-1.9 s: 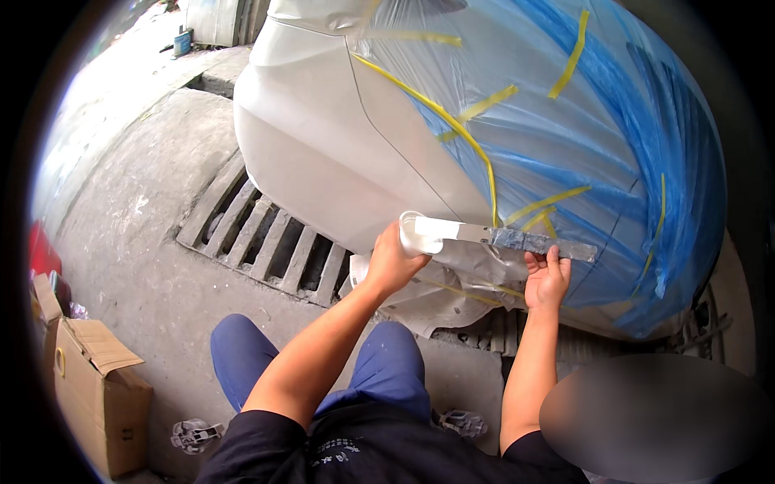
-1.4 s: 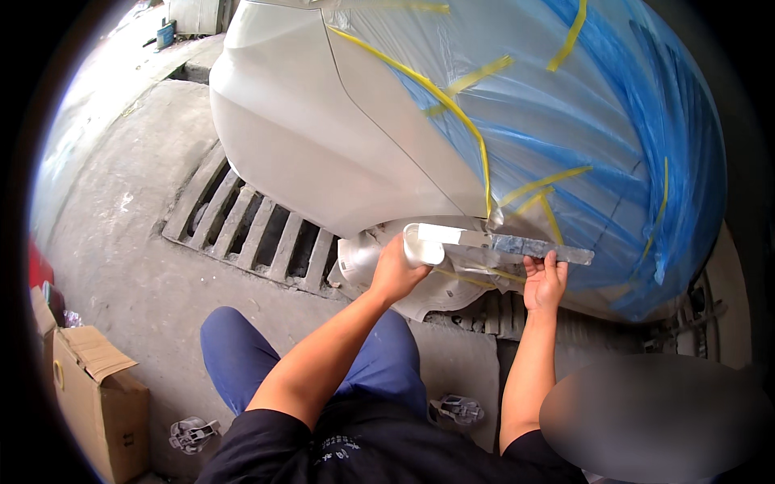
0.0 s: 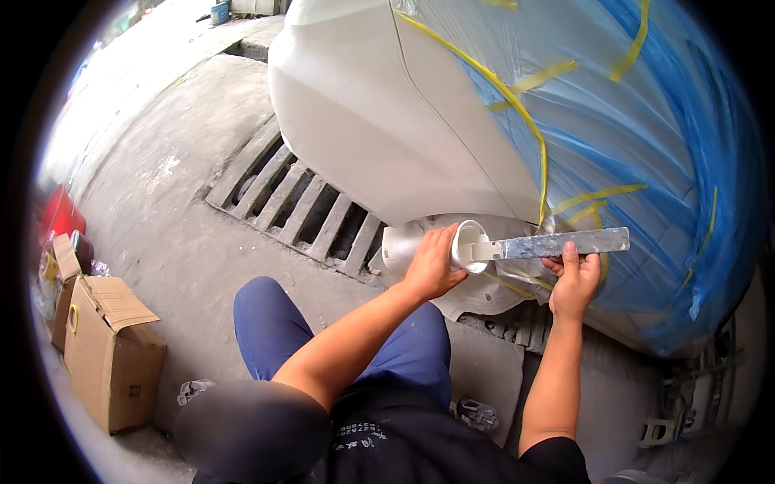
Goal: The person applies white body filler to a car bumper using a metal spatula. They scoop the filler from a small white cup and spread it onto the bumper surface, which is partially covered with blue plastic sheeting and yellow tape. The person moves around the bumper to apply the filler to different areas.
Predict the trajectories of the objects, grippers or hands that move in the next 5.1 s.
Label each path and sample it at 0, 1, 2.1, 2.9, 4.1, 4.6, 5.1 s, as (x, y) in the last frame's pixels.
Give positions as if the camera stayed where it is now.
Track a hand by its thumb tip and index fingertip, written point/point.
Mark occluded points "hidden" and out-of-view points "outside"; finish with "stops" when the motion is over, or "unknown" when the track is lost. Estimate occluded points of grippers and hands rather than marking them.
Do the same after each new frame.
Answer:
small white plastic cup: (469, 247) (445, 260) (453, 191) (457, 191) (431, 253) (435, 286) (443, 276)
long flat metal spatula: (545, 246) (550, 240) (548, 200) (548, 201) (509, 241) (537, 232) (546, 246)
left hand: (463, 270)/(458, 225) (438, 281)/(442, 240) (466, 211)/(446, 173) (467, 209)/(449, 178) (424, 278)/(428, 228) (424, 310)/(434, 266) (443, 301)/(443, 257)
right hand: (572, 242)/(569, 241) (578, 234)/(575, 226) (604, 222)/(600, 222) (602, 222)/(597, 223) (527, 238)/(527, 226) (542, 233)/(538, 228) (549, 246)/(549, 245)

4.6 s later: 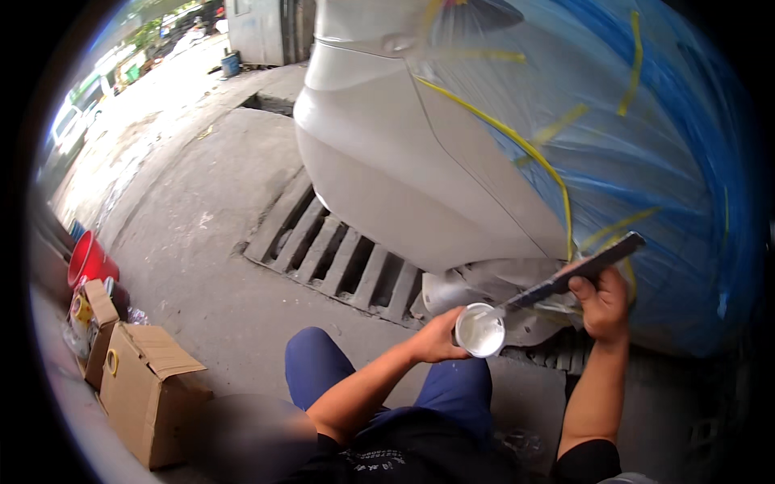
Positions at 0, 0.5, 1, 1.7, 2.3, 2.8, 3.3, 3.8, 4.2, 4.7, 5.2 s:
small white plastic cup: (480, 330) (486, 321) (491, 300) (493, 256) (497, 248) (503, 256) (529, 282) (529, 288) (531, 289) (533, 289) (523, 285)
long flat metal spatula: (567, 278) (576, 289) (576, 284) (576, 247) (580, 237) (584, 253) (606, 278) (607, 283) (607, 281) (605, 282) (597, 281)
left hand: (470, 353)/(477, 312) (487, 344)/(485, 303) (495, 320)/(484, 285) (507, 272)/(486, 239) (507, 264)/(484, 235) (509, 275)/(487, 241) (533, 301)/(518, 267) (533, 305)/(519, 275) (538, 306)/(524, 277) (538, 304)/(524, 278) (523, 305)/(511, 269)
right hand: (571, 279)/(567, 274) (578, 289)/(578, 287) (592, 277)/(588, 273) (633, 252)/(630, 244) (633, 252)/(628, 251) (634, 268)/(629, 262) (651, 292)/(648, 285) (650, 292)/(648, 286) (648, 289)/(646, 283) (646, 290)/(644, 284) (617, 278)/(616, 273)

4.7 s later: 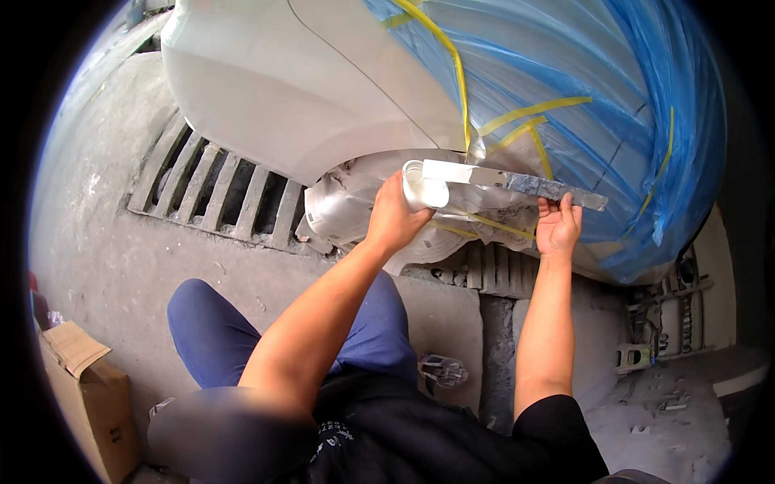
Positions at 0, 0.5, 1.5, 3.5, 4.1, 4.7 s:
small white plastic cup: (424, 188) (410, 182) (364, 118) (325, 69) (335, 62) (342, 75)
long flat metal spatula: (517, 183) (506, 174) (470, 115) (459, 43) (474, 35) (487, 62)
left hand: (431, 206)/(412, 175) (412, 207)/(392, 163) (375, 143)/(343, 106) (335, 87)/(303, 64) (346, 83)/(309, 57) (353, 97)/(319, 70)
right hand: (570, 195)/(566, 189) (535, 170)/(532, 165) (545, 128)/(538, 126) (544, 40)/(540, 39) (564, 38)/(558, 39) (568, 67)/(562, 66)

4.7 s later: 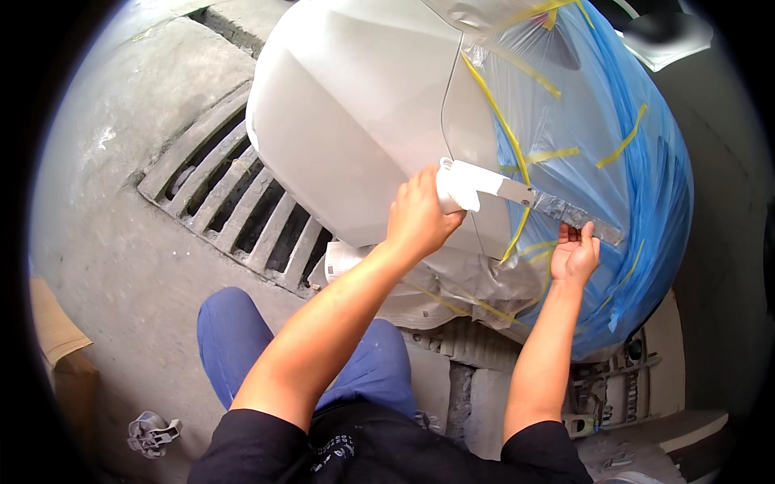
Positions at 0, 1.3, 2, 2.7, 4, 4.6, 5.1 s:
small white plastic cup: (455, 188) (457, 251) (457, 269) (459, 236) (452, 240) (449, 260) (457, 277)
long flat metal spatula: (540, 202) (516, 269) (529, 277) (523, 248) (516, 255) (513, 274) (532, 285)
left hand: (460, 210)/(437, 173) (461, 270)/(449, 239) (454, 289)/(450, 253) (462, 255)/(449, 221) (457, 258)/(443, 227) (450, 278)/(438, 249) (452, 295)/(448, 263)
right hand: (590, 223)/(586, 220) (555, 290)/(553, 284) (562, 276)/(558, 275) (567, 266)/(563, 262) (558, 275)/(555, 268) (553, 291)/(551, 284) (548, 285)/(545, 280)

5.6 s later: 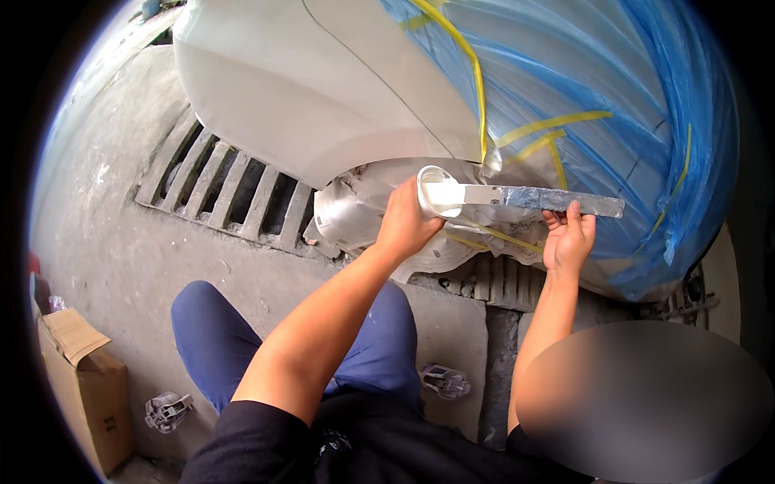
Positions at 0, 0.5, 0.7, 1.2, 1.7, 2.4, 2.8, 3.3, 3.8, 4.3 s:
small white plastic cup: (438, 192) (442, 190) (443, 188) (442, 191) (440, 193) (381, 217) (289, 215) hidden hidden hidden
long flat metal spatula: (527, 197) (533, 191) (535, 189) (534, 189) (534, 187) (502, 215) (468, 152) hidden hidden hidden
left hand: (442, 214)/(426, 179) (454, 208)/(431, 178) (454, 206)/(430, 176) (453, 210)/(428, 179) (451, 210)/(430, 183) (397, 237)/(383, 198) (315, 237)/(286, 189) unknown
right hand: (577, 201)/(573, 197) (589, 204)/(585, 200) (588, 203)/(585, 198) (590, 202)/(587, 195) (591, 201)/(587, 192) (559, 213)/(554, 208) (541, 122)/(531, 119) unknown

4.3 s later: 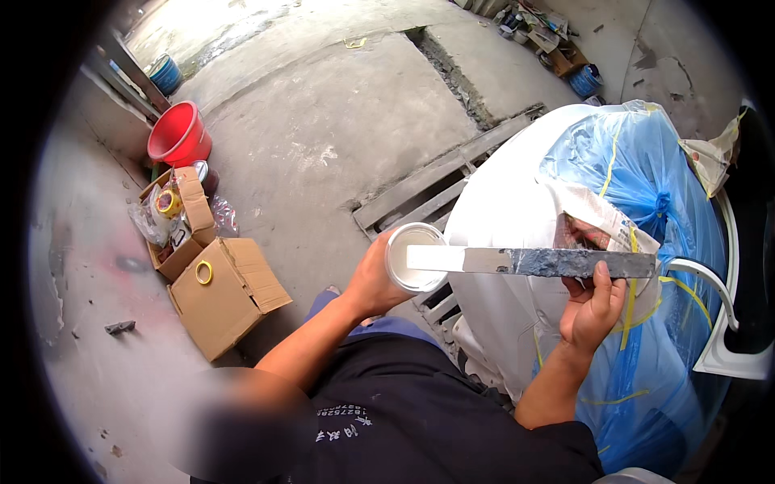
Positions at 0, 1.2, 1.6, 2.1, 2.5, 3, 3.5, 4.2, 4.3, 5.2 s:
small white plastic cup: (417, 258) (441, 133) (464, 177) (478, 208) (484, 209) (481, 213) (449, 171) (446, 50) (457, 43) (470, 113)
long flat metal spatula: (533, 261) (495, 138) (492, 200) (478, 263) (481, 272) (479, 278) (471, 177) (494, 3) (502, 4) (557, 91)
left hand: (428, 283)/(413, 232) (425, 138)/(455, 126) (448, 177)/(480, 172) (463, 210)/(487, 205) (469, 211)/(489, 207) (466, 213)/(486, 207) (430, 170)/(458, 168) (431, 50)/(459, 50) (439, 43)/(469, 44) (443, 103)/(486, 126)
right hand: (605, 263)/(605, 246) (499, 138)/(510, 149) (497, 202)/(500, 216) (480, 288)/(482, 293) (479, 301)/(484, 304) (477, 307)/(480, 310) (475, 180)/(479, 194) outside/(494, 7) outside/(500, 7) (553, 83)/(559, 100)

